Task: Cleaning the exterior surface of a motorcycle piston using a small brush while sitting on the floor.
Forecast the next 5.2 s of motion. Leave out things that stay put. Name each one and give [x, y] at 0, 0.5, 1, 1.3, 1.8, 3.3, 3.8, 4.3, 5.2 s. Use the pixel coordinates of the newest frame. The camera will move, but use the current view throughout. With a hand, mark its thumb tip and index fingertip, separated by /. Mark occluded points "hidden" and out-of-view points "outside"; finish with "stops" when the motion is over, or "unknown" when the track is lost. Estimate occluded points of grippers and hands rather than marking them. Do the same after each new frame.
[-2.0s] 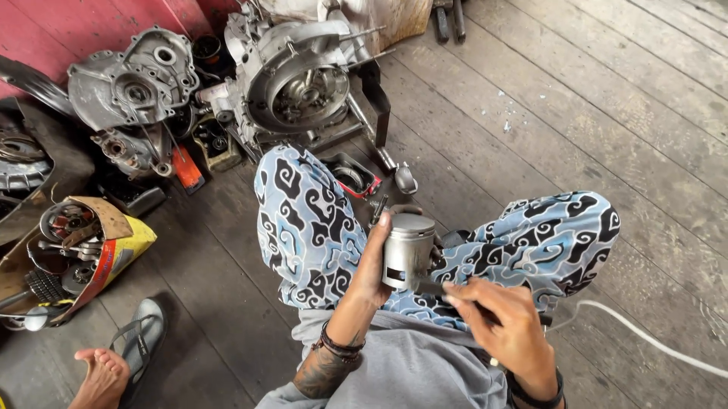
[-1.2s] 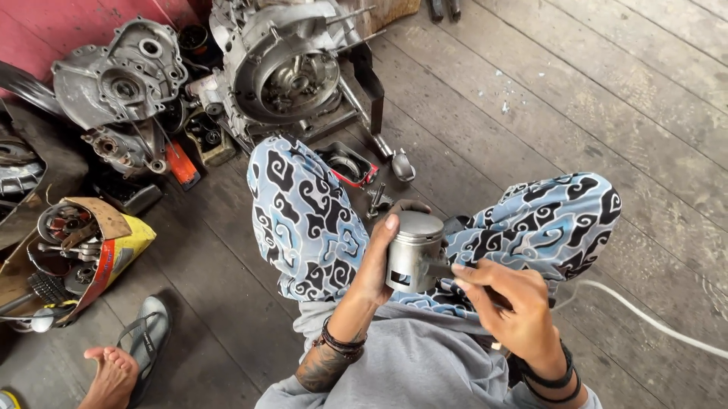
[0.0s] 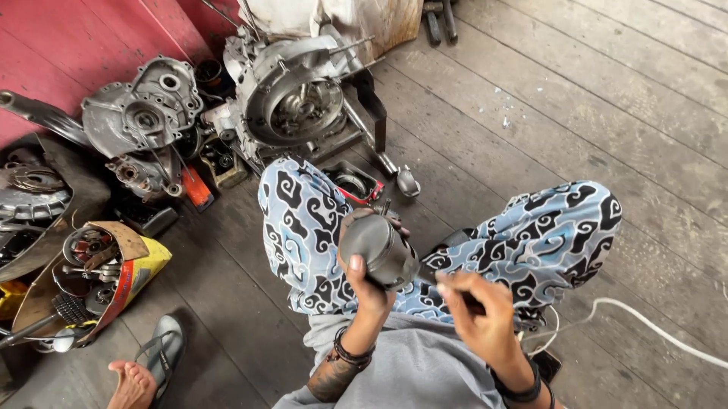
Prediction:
right hand: [440, 290]/[443, 291] [443, 283]/[443, 277] [436, 288]/[437, 282] [436, 282]/[437, 277] [435, 281]/[436, 277] [433, 285]/[432, 278] [436, 282]/[435, 277] [436, 285]/[434, 276] [435, 291]/[435, 284]

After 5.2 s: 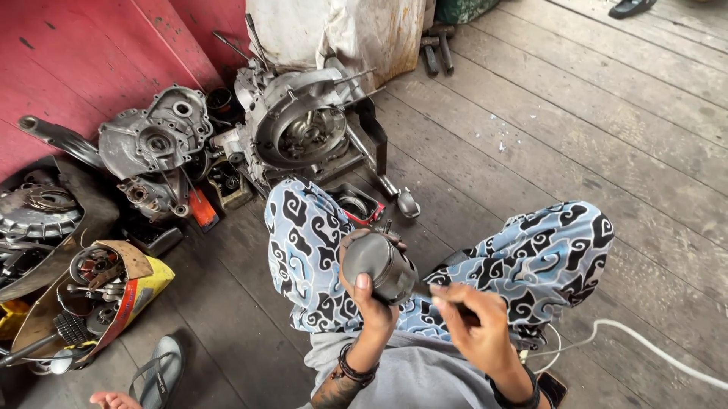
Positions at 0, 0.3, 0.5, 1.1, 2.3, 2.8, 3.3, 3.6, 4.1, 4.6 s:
small black brush: [465, 309] [468, 302] [465, 306] [467, 300] [467, 307] [467, 304] [469, 295] [466, 302] [466, 298] [470, 294]
right hand: [436, 304]/[436, 297] [440, 290]/[440, 285] [437, 300]/[438, 294] [441, 288]/[439, 281] [437, 298]/[435, 292] [438, 297]/[438, 291] [442, 285]/[440, 280] [440, 295]/[438, 287] [437, 288]/[438, 285] [441, 284]/[439, 276]

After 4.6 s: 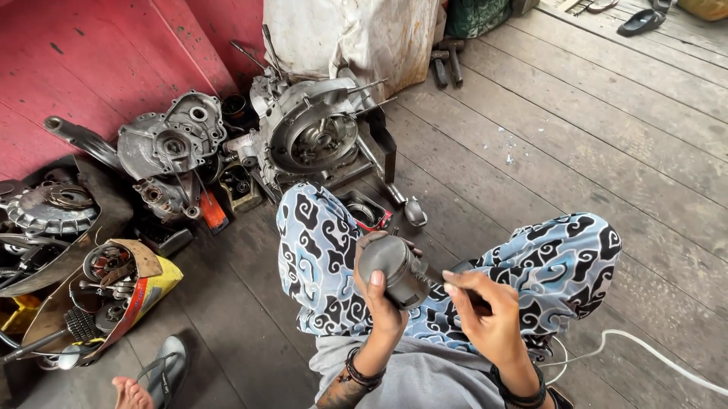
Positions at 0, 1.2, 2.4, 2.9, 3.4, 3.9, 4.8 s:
small black brush: [477, 300] [477, 307] [483, 297] [475, 315] [480, 305] stops
left hand: [381, 274]/[385, 233] [375, 260]/[391, 229] [382, 262]/[402, 232] [377, 260]/[394, 230] [377, 260]/[397, 229] [371, 260]/[388, 226] [376, 269]/[391, 230]
right hand: [448, 289]/[447, 281] [446, 297]/[450, 296] [452, 288]/[451, 278] [446, 311]/[443, 304] [448, 298]/[449, 293] [449, 298]/[451, 292] [444, 299]/[443, 293]

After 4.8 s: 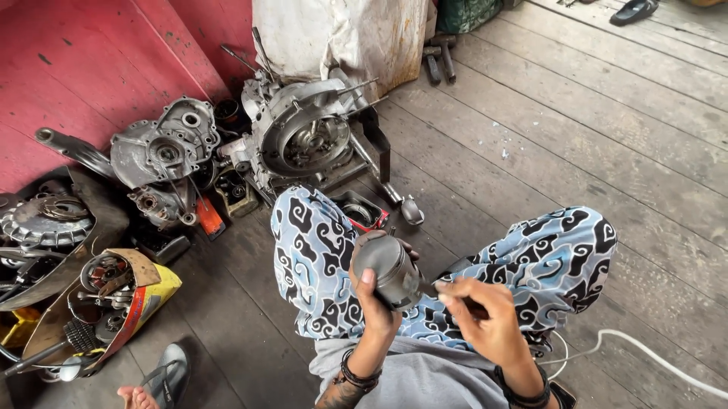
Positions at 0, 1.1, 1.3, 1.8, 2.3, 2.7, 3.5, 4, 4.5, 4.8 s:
silver motorcycle piston: [387, 272] [385, 277] [386, 277] [385, 277] [384, 280] [380, 282] [380, 286] [380, 290] stops
left hand: [370, 273]/[384, 233] [370, 281]/[382, 238] [375, 284]/[381, 240] [378, 288]/[378, 241] [379, 292]/[376, 243] [377, 302]/[362, 243] [374, 305]/[368, 250] [377, 311]/[368, 257] [390, 320]/[373, 263] [391, 319]/[373, 269]

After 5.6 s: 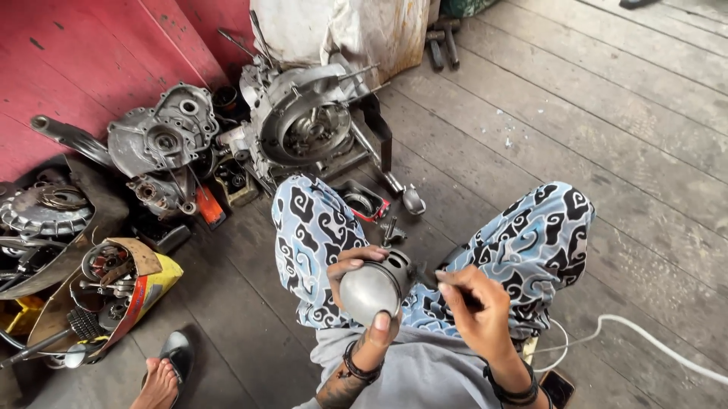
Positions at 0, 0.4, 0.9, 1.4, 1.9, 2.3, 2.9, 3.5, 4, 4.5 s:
silver motorcycle piston: [377, 286] [367, 280] [372, 280] [377, 283] [379, 285] [375, 282] [374, 283] [379, 280] [386, 265] [412, 274]
small black brush: [470, 297] [460, 305] [460, 306] [467, 303] [468, 298] [461, 309] [457, 313] [463, 307] [472, 286] [493, 253]
left hand: [385, 311]/[361, 264] [361, 304]/[348, 252] [367, 306]/[356, 252] [376, 310]/[366, 256] [380, 310]/[370, 258] [372, 309]/[367, 257] [367, 307]/[365, 254] [367, 304]/[373, 250] [360, 262]/[386, 226] [375, 235]/[421, 225]
right hand: [443, 287]/[441, 283] [432, 299]/[431, 297] [434, 303]/[432, 299] [440, 295]/[437, 289] [442, 289]/[439, 283] [436, 304]/[433, 298] [427, 313]/[428, 309] [430, 303]/[429, 301] [442, 280]/[440, 277] [482, 257]/[470, 258]

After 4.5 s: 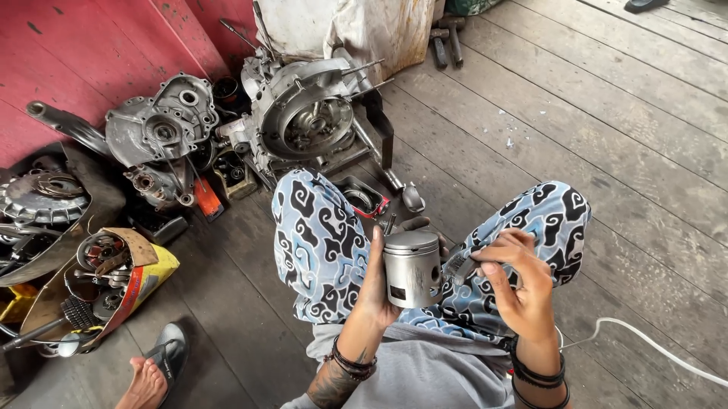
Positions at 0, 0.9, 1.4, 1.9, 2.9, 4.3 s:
silver motorcycle piston: [412, 269] [416, 271] [414, 269] [411, 266] [388, 261] [402, 267]
small black brush: [496, 251] [491, 241] [470, 271] [474, 269] [462, 310] [505, 272]
left hand: [376, 230]/[422, 221] [396, 237]/[424, 227] [404, 247]/[417, 220] [412, 254]/[407, 221] [393, 271]/[387, 223] [431, 286]/[390, 215]
right hand: [485, 255]/[472, 256] [442, 270]/[461, 256] [426, 299]/[451, 283] [429, 291]/[453, 276] [431, 312]/[437, 310] [451, 297]/[462, 290]

